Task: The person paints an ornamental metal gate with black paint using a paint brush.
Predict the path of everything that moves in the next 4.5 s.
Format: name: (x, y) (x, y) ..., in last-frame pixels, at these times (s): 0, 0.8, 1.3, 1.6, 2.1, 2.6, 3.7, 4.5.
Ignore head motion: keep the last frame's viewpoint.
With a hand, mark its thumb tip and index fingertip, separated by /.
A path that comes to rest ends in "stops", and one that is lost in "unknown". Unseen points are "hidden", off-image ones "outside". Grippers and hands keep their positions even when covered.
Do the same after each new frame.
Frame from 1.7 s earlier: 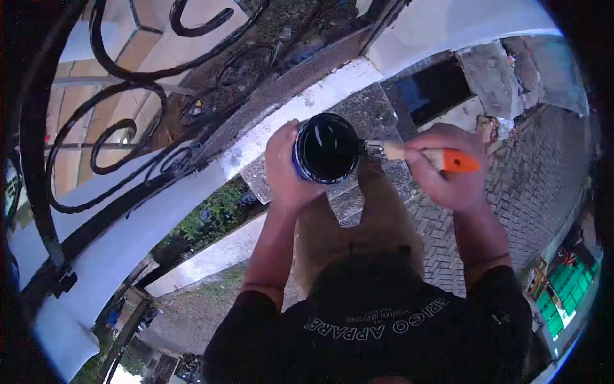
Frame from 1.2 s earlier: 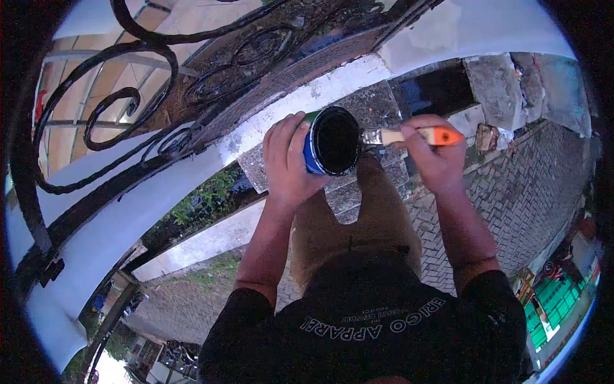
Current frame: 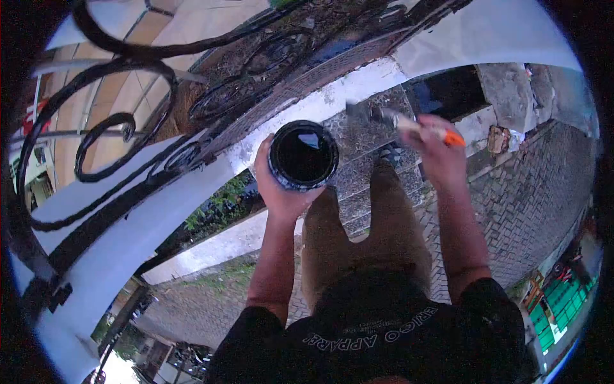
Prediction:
blue can of black paint: (303, 156) (269, 204) (279, 205) (281, 206) (284, 207) (289, 202) (313, 200) (338, 191)
orange-handled paint brush: (405, 124) (355, 58) (355, 54) (372, 47) (344, 58) (326, 90) (390, 58) (397, 36)
left hand: (326, 178)/(272, 140) (292, 223)/(236, 192) (298, 228)/(249, 192) (244, 197)/(264, 180) (260, 207)/(266, 184) (287, 222)/(268, 185) (319, 211)/(286, 175) (356, 214)/(304, 175)
right hand: (412, 139)/(409, 131) (353, 64)/(349, 51) (351, 56)/(352, 47) (360, 54)/(360, 45) (347, 72)/(338, 59) (334, 95)/(324, 85) (387, 71)/(381, 56) (405, 42)/(394, 36)

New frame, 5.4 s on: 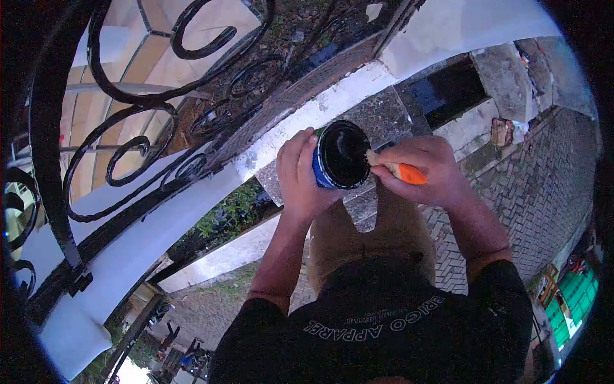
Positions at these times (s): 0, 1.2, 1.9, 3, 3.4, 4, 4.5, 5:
blue can of black paint: (341, 156) (311, 152) (299, 160) (304, 165) (307, 170) (304, 175) (321, 173) (327, 178)
orange-handled paint brush: (386, 165) (392, 44) (372, 30) (360, 42) (358, 41) (380, 49) (380, 44) (393, 40)
left hand: (346, 177)/(314, 137) (331, 172)/(280, 140) (317, 178)/(270, 148) (324, 185)/(279, 153) (326, 192)/(280, 160) (323, 194)/(280, 163) (336, 193)/(294, 160) (346, 198)/(297, 166)
right hand: (380, 172)/(382, 162) (390, 38)/(390, 39) (361, 30)/(374, 30) (358, 45)/(355, 38) (361, 43)/(356, 38) (381, 57)/(376, 48) (376, 45)/(373, 41) (389, 37)/(391, 34)

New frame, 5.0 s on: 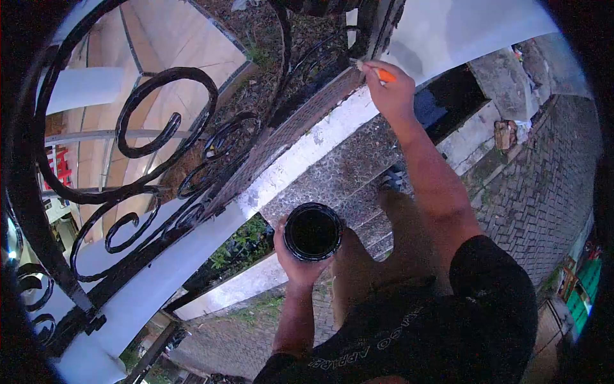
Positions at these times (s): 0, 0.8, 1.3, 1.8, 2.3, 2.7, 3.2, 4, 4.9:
blue can of black paint: (313, 231) (296, 245) (292, 247) (275, 275) (234, 293) (221, 290) (226, 287) (210, 303) (208, 311)
orange-handled paint brush: (370, 70) (347, 79) (342, 84) (295, 133) (286, 148) (294, 141) (246, 194) (232, 196) (241, 192)
left hand: (335, 249)/(281, 224) (319, 261)/(265, 237) (313, 265)/(261, 238) (310, 287)/(246, 272) (261, 309)/(211, 285) (242, 305)/(200, 282) (249, 301)/(204, 281) (230, 315)/(194, 296) (228, 322)/(191, 305)
right hand: (366, 68)/(368, 63) (355, 89)/(344, 82) (339, 91)/(338, 84) (293, 142)/(291, 135) (283, 154)/(274, 145) (291, 147)/(288, 137) (248, 198)/(241, 194) (234, 205)/(224, 202) (242, 195)/(235, 191)

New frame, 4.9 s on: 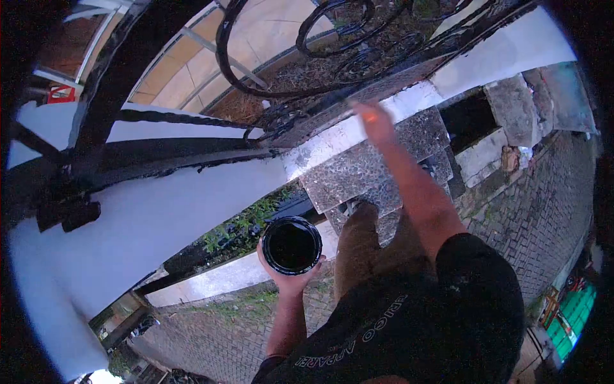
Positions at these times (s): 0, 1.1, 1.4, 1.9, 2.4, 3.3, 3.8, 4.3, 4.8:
blue can of black paint: (292, 246) (417, 257) (431, 265) (349, 308) (265, 311) (393, 255) (350, 279) (325, 285) (305, 263)
orange-handled paint brush: (361, 109) (536, 153) (529, 125) (444, 322) (313, 312) (493, 270) (434, 308) (434, 233) (425, 166)
left hand: (324, 261)/(258, 239) (458, 254)/(374, 262) (457, 260)/(395, 282) (360, 300)/(313, 328) (288, 307)/(225, 318) (391, 263)/(358, 259) (357, 284)/(309, 286) (336, 289)/(276, 293) (347, 281)/(257, 252)
right hand: (360, 112)/(353, 108) (532, 156)/(531, 153) (530, 126)/(527, 119) (438, 323)/(450, 315) (301, 308)/(313, 300) (484, 269)/(496, 261) (426, 301)/(438, 302) (465, 203)/(471, 201) (449, 154)/(438, 157)

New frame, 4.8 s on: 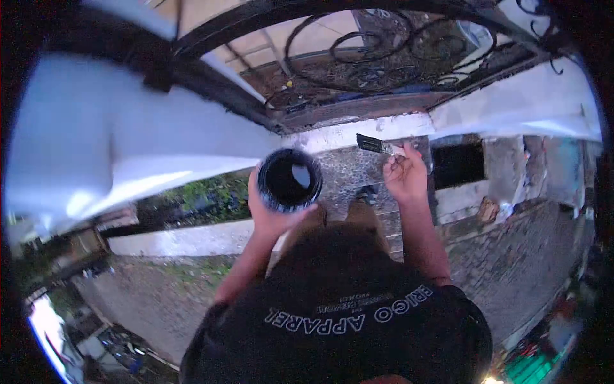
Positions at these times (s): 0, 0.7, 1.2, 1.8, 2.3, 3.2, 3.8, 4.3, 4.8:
blue can of black paint: (289, 180) (249, 211) (249, 209) (255, 210) (254, 213) (251, 213) (251, 217) (245, 219) (246, 216)
orange-handled paint brush: (390, 149) (344, 105) (320, 114) (368, 106) (332, 115) (319, 119) (291, 122) (324, 113) (388, 107)
left hand: (313, 207)/(260, 161) (269, 232)/(225, 200) (269, 230)/(223, 196) (275, 231)/(233, 196) (276, 233)/(229, 199) (271, 232)/(229, 198) (269, 240)/(226, 204) (266, 237)/(223, 207) (268, 235)/(222, 204)
right hand: (409, 145)/(400, 145) (340, 111)/(337, 105) (319, 119)/(315, 115) (356, 110)/(356, 101) (325, 120)/(323, 114) (314, 126)/(315, 118) (296, 129)/(292, 123) (324, 115)/(320, 110) (383, 107)/(384, 101)

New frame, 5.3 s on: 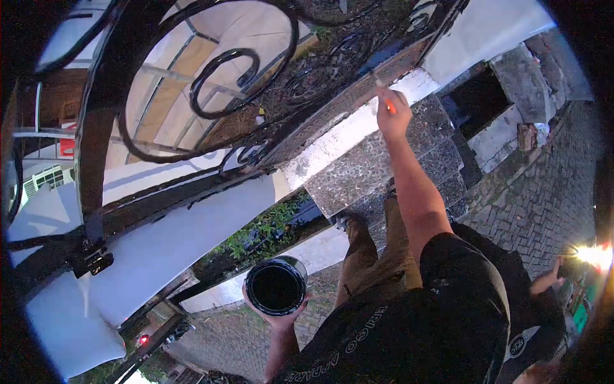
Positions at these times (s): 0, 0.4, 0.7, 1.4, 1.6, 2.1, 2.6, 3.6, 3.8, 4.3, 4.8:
blue can of black paint: (276, 285) (294, 277) (304, 270) (329, 262) (333, 260) (329, 287) (263, 312) (254, 353) (251, 345) (266, 322) (282, 292)
orange-handled paint brush: (385, 96) (364, 95) (370, 105) (432, 61) (385, 90) (501, 114) (418, 340) outside outside (318, 334) (374, 285)
left hand: (309, 301)/(243, 282) (329, 293)/(255, 272) (340, 288)/(266, 264) (362, 282)/(292, 251) (367, 278)/(298, 250) (364, 305)/(286, 278) (297, 337)/(237, 288) (275, 344)/(221, 354) (275, 340)/(221, 346) (300, 320)/(235, 328) (322, 294)/(254, 293)
right hand: (379, 98)/(373, 94) (364, 105)/(359, 97) (374, 111)/(366, 107) (422, 68)/(421, 57) (388, 98)/(382, 91) (501, 113)/(504, 114) (417, 342)/(424, 343) (251, 379)/(258, 383) outside (332, 340)/(322, 346) (405, 295)/(395, 291)

